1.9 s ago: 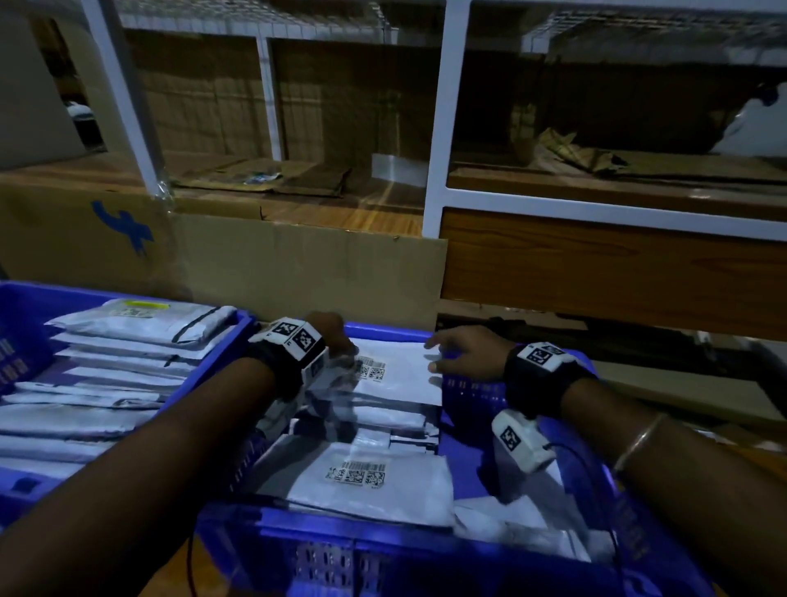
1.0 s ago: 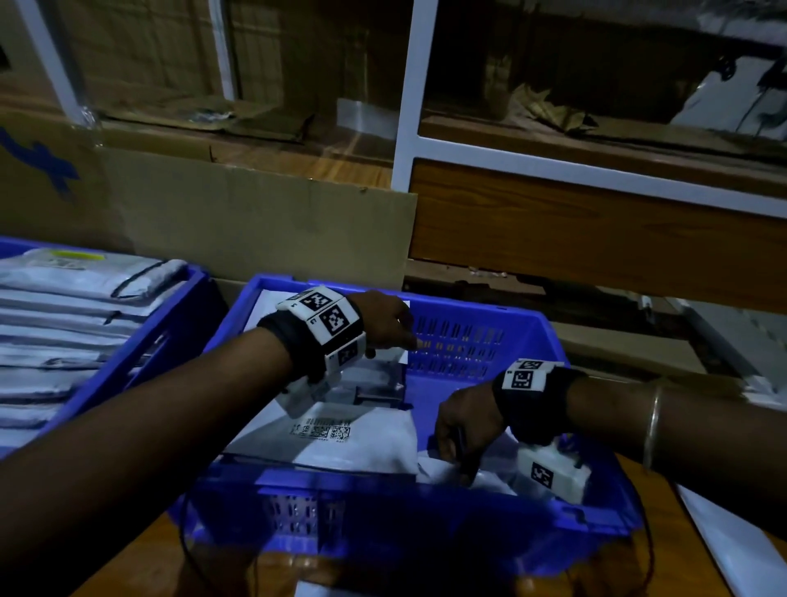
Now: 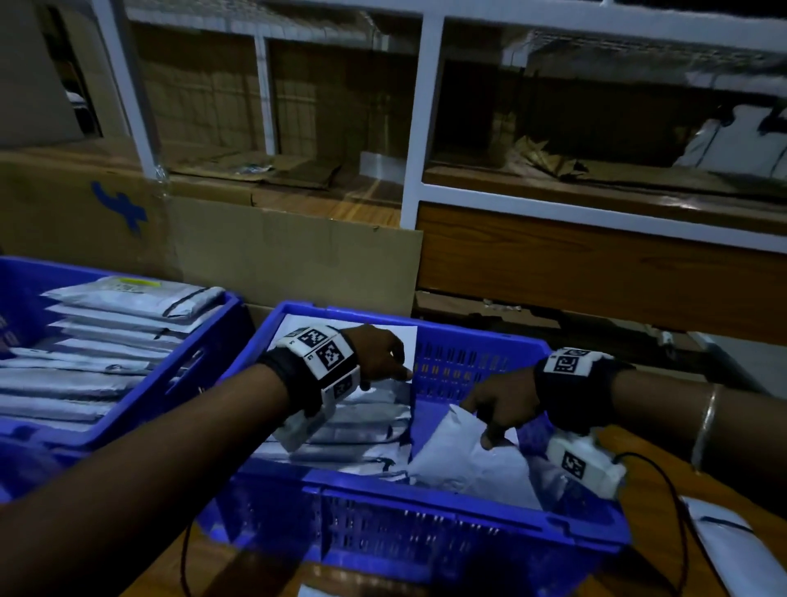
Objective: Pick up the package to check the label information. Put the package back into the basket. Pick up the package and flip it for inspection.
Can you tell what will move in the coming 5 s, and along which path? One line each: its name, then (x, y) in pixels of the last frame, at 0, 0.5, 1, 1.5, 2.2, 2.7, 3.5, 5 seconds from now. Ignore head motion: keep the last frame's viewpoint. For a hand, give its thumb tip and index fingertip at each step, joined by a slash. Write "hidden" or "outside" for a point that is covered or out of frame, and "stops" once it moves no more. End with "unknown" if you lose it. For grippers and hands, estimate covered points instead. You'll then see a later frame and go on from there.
small white padded package: (473, 463) (470, 411) (406, 359) (332, 315) (308, 318) (310, 330) (326, 406) (338, 433)
left hand: (411, 370)/(398, 365) (389, 364)/(385, 372) (371, 326)/(361, 321) (295, 287)/(293, 307) (249, 309)/(253, 264) (256, 321)/(255, 303) (297, 359)/(312, 366) (300, 418)/(308, 401)
right hand: (481, 445)/(462, 437) (466, 377)/(450, 369) (409, 333)/(403, 315) (358, 332)/(352, 315) (348, 311)/(369, 283) (350, 318)/(358, 307) (376, 376)/(385, 378) (387, 424)/(421, 425)

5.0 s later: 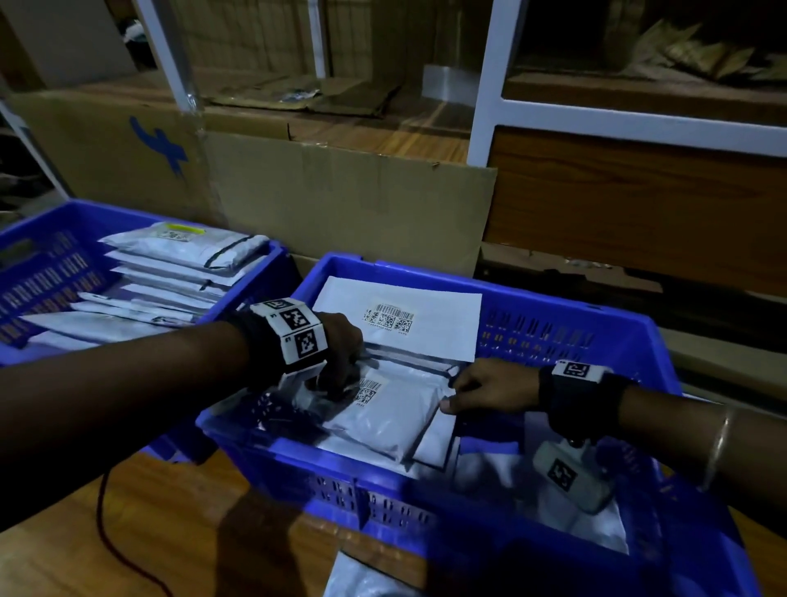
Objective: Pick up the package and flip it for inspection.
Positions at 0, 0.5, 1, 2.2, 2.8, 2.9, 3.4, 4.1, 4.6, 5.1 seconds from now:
small white padded package: (379, 411) (377, 406) (375, 406) (385, 386) stops
puffy white package with yellow label: (510, 485) (510, 485) (510, 485) (510, 485) (510, 485) (510, 485) (512, 480) (571, 403) (489, 387) (339, 333)
left hand: (340, 388)/(349, 370) (342, 393)/(341, 364) (347, 395)/(351, 371) (366, 360)/(364, 352) (439, 355)/(431, 355) (443, 356)/(432, 354) (438, 353)/(428, 349) (455, 318)/(452, 299) (453, 281)/(449, 277) (347, 227)/(330, 244)
right hand: (437, 404)/(476, 409) (433, 382)/(443, 392) (424, 394)/(455, 403) (463, 396)/(467, 396) (512, 465)/(504, 445) (509, 468)/(498, 447) (512, 463)/(523, 452) (582, 373)/(564, 355) (519, 342)/(506, 319) (394, 311)/(415, 299)

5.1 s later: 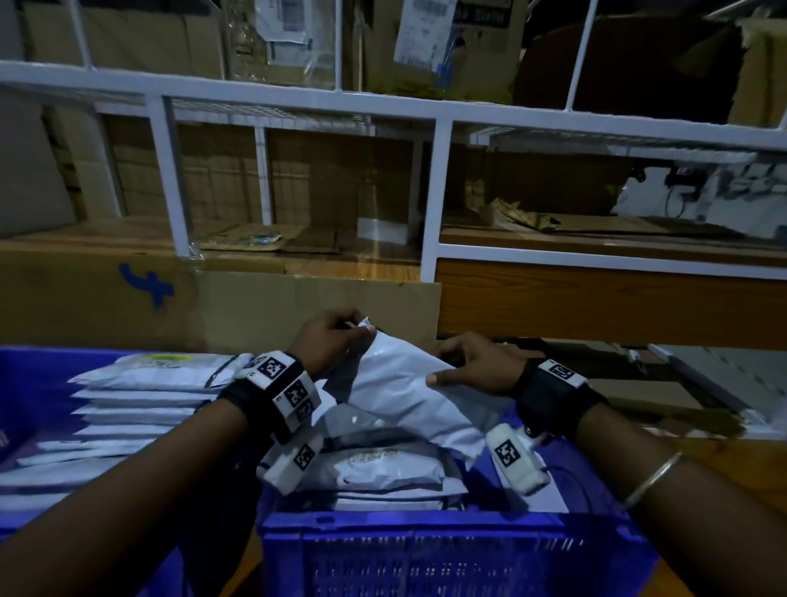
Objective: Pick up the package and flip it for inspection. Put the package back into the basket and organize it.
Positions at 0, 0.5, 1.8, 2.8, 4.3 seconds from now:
puffy white package with yellow label: (408, 391) (404, 377) (374, 335) (365, 353) (373, 447)
left hand: (372, 327)/(365, 340) (359, 353)/(345, 358) (329, 330)/(319, 337) (331, 357)/(332, 348) (306, 409)/(306, 388)
right hand: (421, 378)/(423, 372) (417, 356)/(424, 361) (430, 367)/(436, 332) (406, 381)/(393, 356) (418, 422)/(416, 414)

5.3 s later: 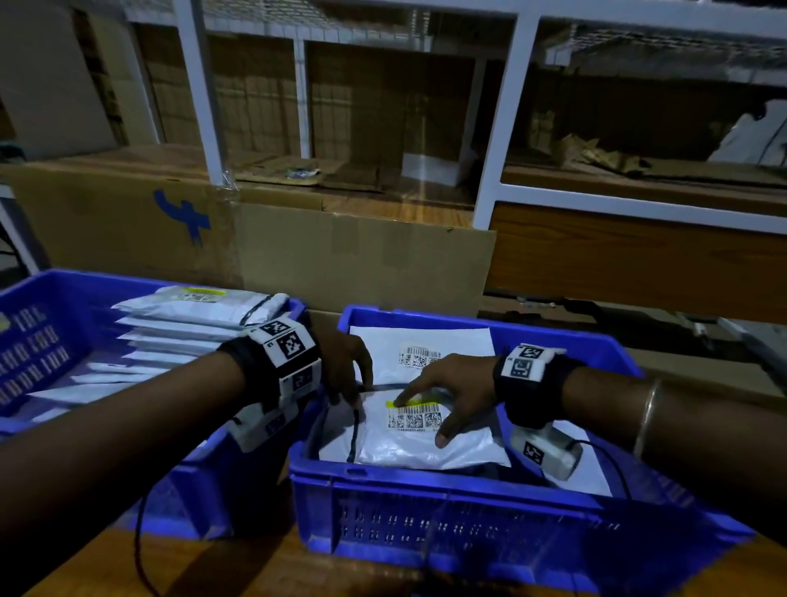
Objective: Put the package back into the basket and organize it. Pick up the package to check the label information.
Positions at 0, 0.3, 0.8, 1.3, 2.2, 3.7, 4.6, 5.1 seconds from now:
slim white package with barcode: (578, 465) (578, 465) (578, 465) (578, 465) (573, 474) (594, 390) (578, 298) (530, 300)
left hand: (354, 406)/(366, 393) (347, 394)/(357, 387) (390, 380)/(389, 374) (447, 357)/(443, 360) (489, 352)/(477, 355) (512, 348)/(506, 346) (498, 295)/(499, 296) (473, 296)/(462, 280)
right hand: (436, 443)/(398, 402) (434, 449)/(399, 405) (448, 441)/(418, 408) (495, 366)/(494, 366) (544, 439)/(528, 412) (564, 352)/(578, 349) (603, 340)/(576, 313) (540, 310)/(535, 292)

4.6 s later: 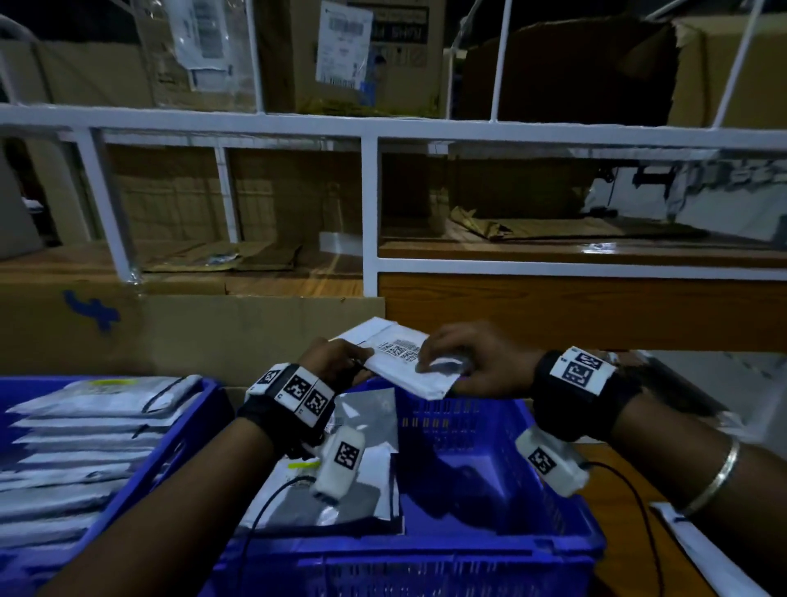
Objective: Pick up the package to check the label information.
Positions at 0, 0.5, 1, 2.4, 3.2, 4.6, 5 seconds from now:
slim white package with barcode: (400, 357) (374, 362) (362, 367) (327, 419) stops
left hand: (369, 357)/(369, 358) (345, 361)/(338, 347) (300, 350)/(285, 357) (281, 405)/(282, 406) (293, 416)/(279, 420) (328, 448)/(321, 444) outside
right hand: (438, 388)/(417, 368) (404, 367)/(403, 350) (398, 359)/(390, 346) (355, 413)/(346, 392) (357, 428)/(346, 394) (402, 506)/(405, 479) outside

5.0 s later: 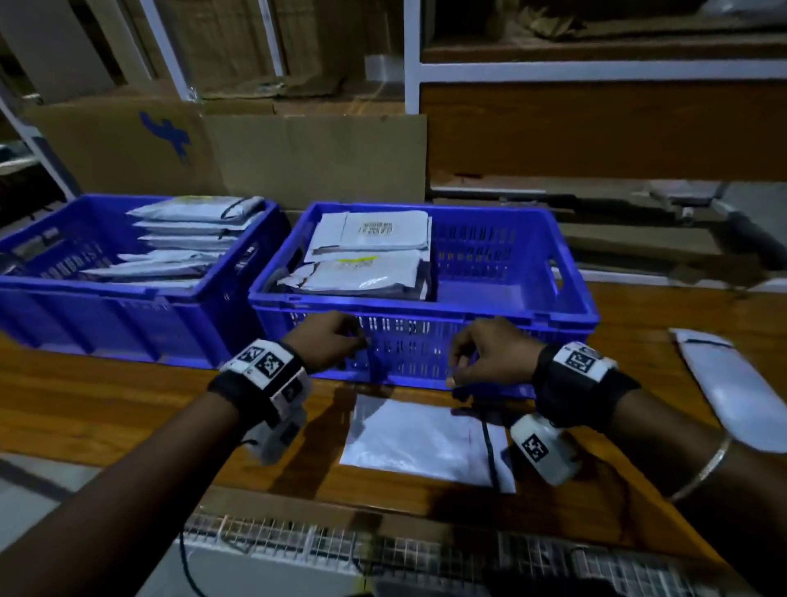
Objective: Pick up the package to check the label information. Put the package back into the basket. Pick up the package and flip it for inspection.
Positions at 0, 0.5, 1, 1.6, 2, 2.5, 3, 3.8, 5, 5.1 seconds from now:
flat white package with yellow label: (428, 442) (424, 441) (413, 429) (407, 427) (414, 431) (413, 441) (388, 412) (354, 213) (359, 224) (359, 225)
left hand: (365, 342)/(360, 349) (364, 431)/(359, 412) (365, 421)/(363, 388) (335, 427)/(355, 422) (344, 404)/(338, 402) (361, 418)/(352, 412) (331, 377)/(327, 371) (303, 194)/(302, 190) (341, 226)/(336, 220) (346, 224)/(346, 221)
right hand: (449, 384)/(456, 372) (459, 433)/(464, 398) (447, 422)/(451, 412) (441, 449)/(449, 451) (463, 409)/(476, 398) (454, 424)/(468, 395) (445, 405)/(452, 388) (419, 201)/(419, 193) (389, 236)/(395, 221) (389, 235)/(395, 221)

